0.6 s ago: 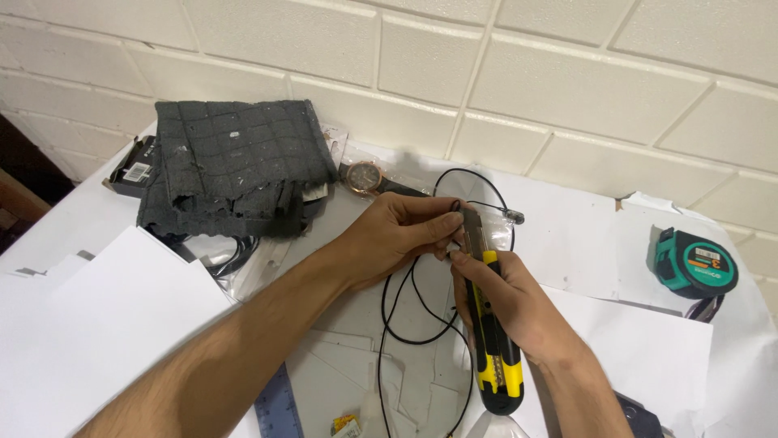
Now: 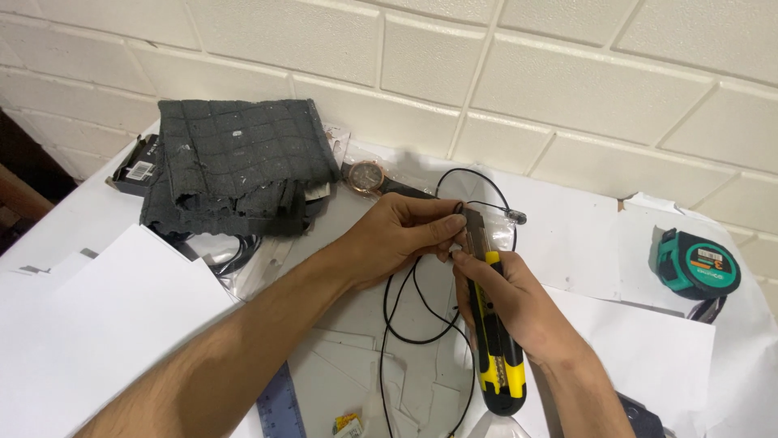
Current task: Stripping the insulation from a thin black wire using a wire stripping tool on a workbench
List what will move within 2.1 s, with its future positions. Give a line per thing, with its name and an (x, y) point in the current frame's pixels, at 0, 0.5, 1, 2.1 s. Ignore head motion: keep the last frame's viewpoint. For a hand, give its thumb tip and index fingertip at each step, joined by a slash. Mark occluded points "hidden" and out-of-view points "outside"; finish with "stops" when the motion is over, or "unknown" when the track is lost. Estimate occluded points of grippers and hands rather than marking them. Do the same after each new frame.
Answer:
yellow and black utility knife: (494, 318) (506, 281) (491, 291) (484, 311)
thin black wire: (415, 270) (425, 244) (412, 260) (410, 273)
left hand: (461, 223)/(475, 228) (473, 192)/(489, 180) (454, 193)/(465, 192) (450, 215)/(462, 211)
right hand: (452, 253)/(468, 321) (470, 234)/(473, 274) (454, 239)/(465, 282) (450, 255)/(460, 308)

